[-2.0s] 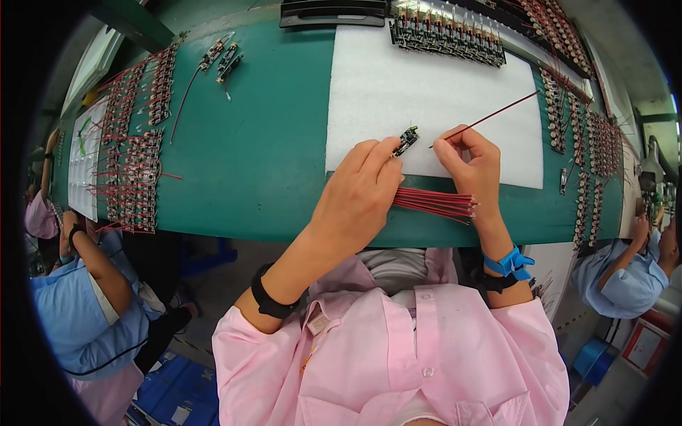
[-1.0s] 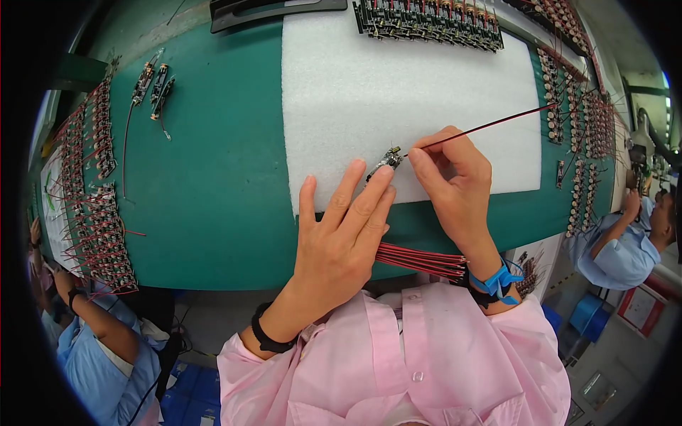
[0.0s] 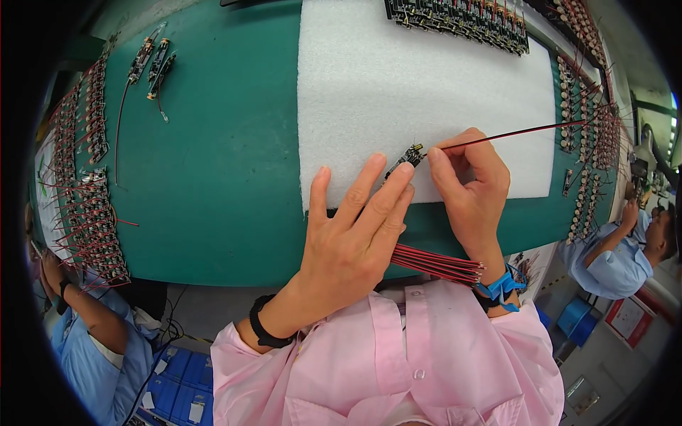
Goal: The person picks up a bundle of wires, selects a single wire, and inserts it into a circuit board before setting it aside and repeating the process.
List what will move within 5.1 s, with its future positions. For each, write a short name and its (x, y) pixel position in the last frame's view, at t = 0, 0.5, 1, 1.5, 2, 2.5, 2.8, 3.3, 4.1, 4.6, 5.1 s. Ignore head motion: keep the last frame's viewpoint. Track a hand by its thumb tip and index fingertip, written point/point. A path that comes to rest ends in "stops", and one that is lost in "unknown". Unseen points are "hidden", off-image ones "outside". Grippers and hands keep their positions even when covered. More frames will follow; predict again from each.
bundle of red and black wires: (428, 263) (449, 262) (466, 258) (469, 253) (465, 256) (462, 286) (475, 198) (474, 268) (451, 256) (457, 254) (464, 267)
single red and black wire: (503, 135) (525, 133) (535, 130) (529, 125) (524, 139) (563, 143) (586, 174) (596, 197) (578, 195) (579, 199) (585, 210)
small black circuit board: (407, 161) (429, 151) (448, 144) (448, 138) (445, 140) (462, 167) (466, 174) (509, 257) (485, 251) (487, 247) (492, 245)
left hand: (386, 223)/(403, 191) (410, 221)/(426, 187) (431, 216)/(452, 178) (437, 208)/(450, 171) (432, 211)/(448, 173) (421, 237)/(459, 192) (432, 208)/(464, 171) (507, 264)/(498, 267) (473, 267)/(466, 268) (477, 260)/(469, 262) (479, 259)/(466, 258)
right hand: (436, 153)/(442, 156) (463, 144)/(469, 146) (489, 141)/(494, 144) (485, 136)/(490, 140) (481, 138)/(490, 142) (508, 158)/(511, 162) (538, 189)/(538, 190) (554, 239)/(551, 234) (526, 240)/(523, 235) (527, 238)/(524, 233) (537, 233)/(531, 228)

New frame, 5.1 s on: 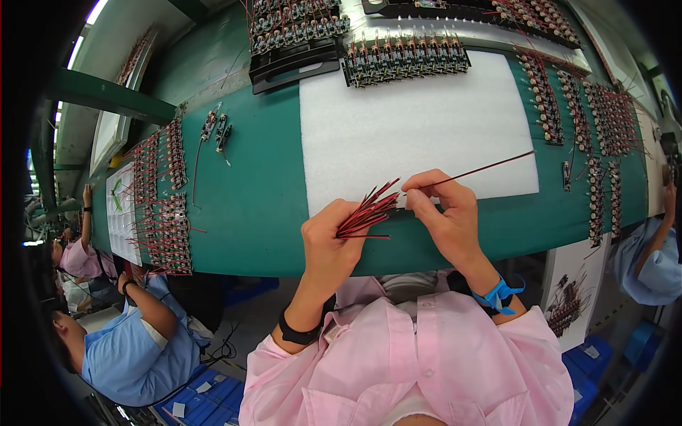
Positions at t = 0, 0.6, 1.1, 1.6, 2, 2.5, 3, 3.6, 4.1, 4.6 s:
bundle of red and black wires: (362, 216) (381, 278) (378, 269) (354, 259) (342, 251) (218, 158) (227, 123) (359, 155) (360, 182) (352, 190)
single red and black wire: (469, 173) (455, 175) (454, 181) (452, 184) (441, 188) (501, 174) (505, 136) (505, 199) stops
small black circuit board: (386, 207) (381, 213) (377, 211) (380, 208) (371, 212) (439, 160) (435, 118) (437, 132) stops
small black circuit board: (224, 137) (224, 137) (224, 137) (224, 137) (224, 137) (230, 133) (237, 129) (359, 181) hidden hidden
left hand: (370, 211)/(366, 213) (367, 225)/(362, 214) (365, 227)/(362, 216) (351, 228)/(342, 212) (343, 230)/(331, 210) (217, 178)/(212, 168) (234, 143)/(230, 140) (353, 181)/(342, 180) (348, 194)/(344, 173) (359, 198)/(346, 170)
right hand: (414, 194)/(408, 191) (401, 202)/(390, 208) (394, 206)/(387, 211) (391, 206)/(385, 208) (380, 213)/(375, 213) (446, 175)/(440, 172) (453, 139)/(445, 141) (458, 210)/(446, 202) (449, 214)/(439, 211) (450, 215)/(444, 212)

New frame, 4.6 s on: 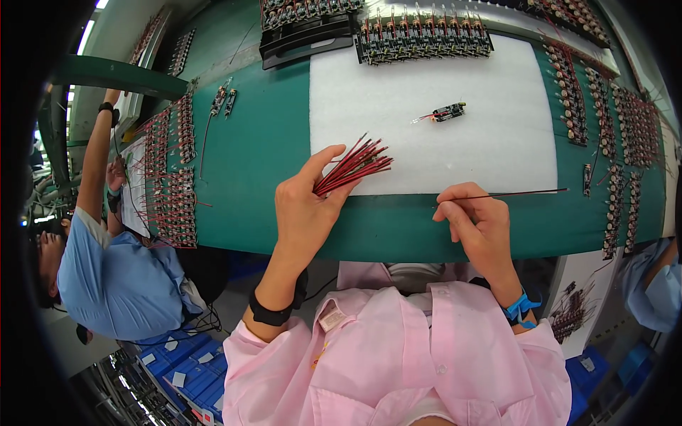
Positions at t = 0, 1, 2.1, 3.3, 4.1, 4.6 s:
bundle of red and black wires: (347, 171) (358, 198) (322, 224) (356, 205) (357, 202) (358, 198)
single red and black wire: (503, 194) (461, 172) (409, 172) (416, 161) (421, 155) (418, 153)
small black circuit board: hidden (354, 171) (334, 175) (348, 177) (350, 172) (351, 168)
left hand: (354, 181)/(342, 151) (346, 182)/(344, 166) (326, 196)/(314, 182) (344, 192)/(335, 184) (349, 185)/(340, 180) (350, 181)/(340, 175)
right hand: (448, 204)/(442, 201) (410, 177)/(408, 171) (374, 177)/(372, 172) (378, 169)/(377, 166) (379, 165)/(379, 161) (381, 164)/(379, 159)

